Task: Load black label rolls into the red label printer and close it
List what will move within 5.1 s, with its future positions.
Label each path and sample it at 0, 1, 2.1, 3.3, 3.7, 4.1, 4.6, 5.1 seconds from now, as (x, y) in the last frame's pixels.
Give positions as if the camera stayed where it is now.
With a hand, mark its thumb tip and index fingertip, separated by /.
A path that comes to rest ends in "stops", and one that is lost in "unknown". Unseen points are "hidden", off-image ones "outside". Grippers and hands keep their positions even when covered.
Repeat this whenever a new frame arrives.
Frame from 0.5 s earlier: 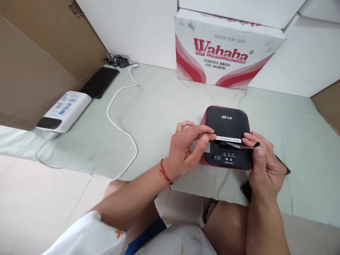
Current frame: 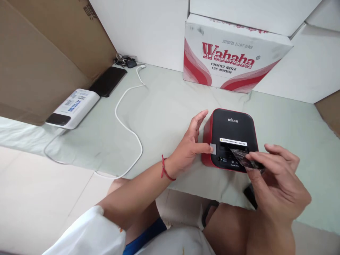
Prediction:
black label roll: (244, 158) (235, 145) (234, 187) stops
black label roll: (251, 195) (251, 195) (261, 187) hidden (233, 147) (228, 147) (238, 154) (245, 149)
left hand: (215, 151)/(211, 112) (217, 150)/(212, 123) (215, 150)/(213, 128) (216, 149)/(212, 125) (215, 147)/(212, 123) (217, 161)/(225, 133) (236, 178)/(245, 178) (222, 157)/(236, 129)
right hand: (243, 163)/(248, 153) (235, 134)/(224, 131) (262, 164)/(255, 158) unknown

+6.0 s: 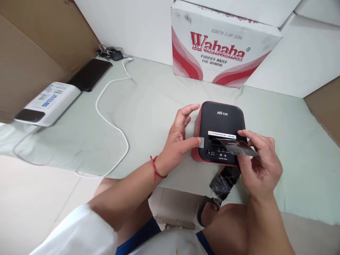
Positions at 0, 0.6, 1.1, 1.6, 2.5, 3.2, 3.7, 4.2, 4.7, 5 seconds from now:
red and black label printer: (220, 135) (223, 135) (223, 132) (223, 131) (222, 133) (222, 131) (219, 131) (219, 127) (219, 127) (219, 131)
black label roll: (224, 181) (224, 181) (224, 181) (224, 181) (224, 181) (270, 148) (223, 135) (219, 131) (216, 132) (218, 134)
black label roll: (236, 147) (237, 148) (225, 136) (234, 148) (247, 166) (236, 182) stops
left hand: (205, 139)/(200, 109) (203, 138)/(195, 99) (203, 140)/(204, 111) (201, 140)/(204, 120) (202, 141)/(205, 128) (201, 141)/(204, 129) (200, 140)/(202, 132) (210, 171)/(225, 156) (220, 163)/(230, 168) (217, 169)/(233, 175)
right hand: (239, 149)/(240, 132) (243, 148)/(235, 141) (239, 140)/(237, 133) unknown

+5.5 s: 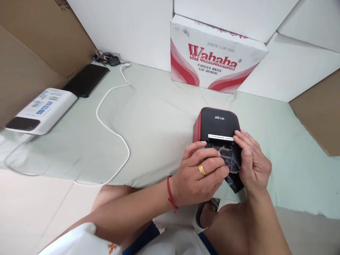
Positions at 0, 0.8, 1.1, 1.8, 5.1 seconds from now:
black label roll: (224, 156) (225, 143) (225, 143) (227, 144) (232, 174)
black label roll: (235, 183) (235, 183) (235, 183) (235, 183) (277, 179)
left hand: (220, 173)/(230, 176) (197, 137)/(211, 133) (200, 139)/(211, 135) (201, 147)/(199, 115) (191, 147)/(193, 140)
right hand: (244, 149)/(230, 138) (244, 150)/(231, 141) (240, 150)/(229, 144) (224, 157)/(245, 133) (269, 173)/(269, 166)

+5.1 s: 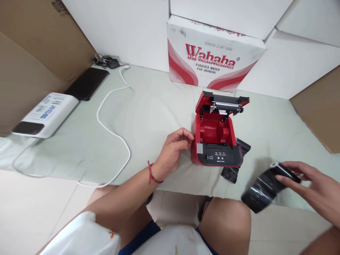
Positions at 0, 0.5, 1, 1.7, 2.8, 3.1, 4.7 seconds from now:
red and black label printer: (218, 135) (218, 135) (218, 135) (218, 135) (218, 137) (217, 136) (211, 132)
black label roll: (276, 177) (228, 140) (215, 131) (211, 133) (230, 153) stops
left hand: (189, 147)/(191, 140) (199, 157)/(204, 151) (211, 178)/(227, 168) (216, 170)/(227, 171) (196, 142)/(209, 125) (197, 143)/(210, 131) (199, 145)/(193, 114)
right hand: (268, 171)/(269, 165) (228, 141)/(219, 131) (216, 129)/(210, 127) (277, 95)/(270, 89) (239, 147)/(226, 138) (237, 148)/(226, 140) (242, 141)/(221, 142)

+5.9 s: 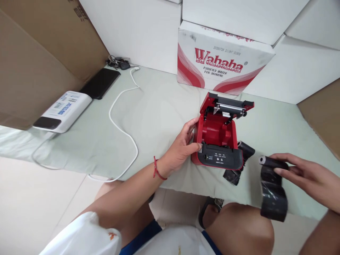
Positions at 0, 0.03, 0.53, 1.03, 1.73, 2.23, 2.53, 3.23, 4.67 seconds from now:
black label roll: (241, 160) (241, 160) (245, 151) (270, 165) (217, 132) (215, 133) (215, 135) (226, 154) (227, 146)
black label roll: (273, 170) (271, 170) (260, 189) stops
left hand: (205, 146)/(202, 119) (205, 146)/(202, 119) (207, 146)/(204, 119) (205, 146)/(202, 121) (202, 145)/(202, 125) (214, 164)/(219, 143) (216, 163)/(220, 161) (223, 177)/(231, 177) (203, 148)/(199, 107)
right hand: (272, 165)/(270, 160) (272, 165)/(270, 160) (242, 146)/(239, 140) (280, 170)/(266, 156) (223, 134)/(215, 133) (216, 136)/(209, 137) (273, 103)/(262, 99) (247, 140)/(236, 126) (237, 158)/(227, 151)

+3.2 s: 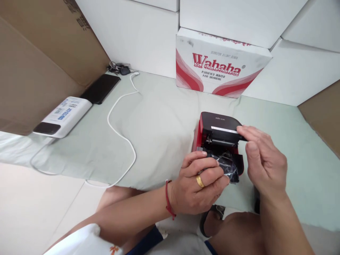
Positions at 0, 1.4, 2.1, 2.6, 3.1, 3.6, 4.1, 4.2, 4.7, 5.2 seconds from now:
black label roll: (223, 159) (221, 153) (225, 147) (242, 153) (254, 158) (249, 183) stops
black label roll: (257, 201) (257, 201) (257, 201) (257, 201) (257, 201) (266, 172) (310, 225) (281, 185) (217, 145) (218, 142)
left hand: (221, 183)/(230, 183) (201, 153)/(197, 111) (203, 153)/(202, 122) (202, 152)/(202, 125) (202, 151)/(203, 130) (202, 150)/(201, 132) (202, 151)/(202, 133) (202, 151)/(201, 134) (200, 150)/(199, 133) (225, 187)/(233, 173)
right hand: (246, 144)/(233, 130) (236, 163)/(225, 156) (234, 143)/(224, 144) unknown

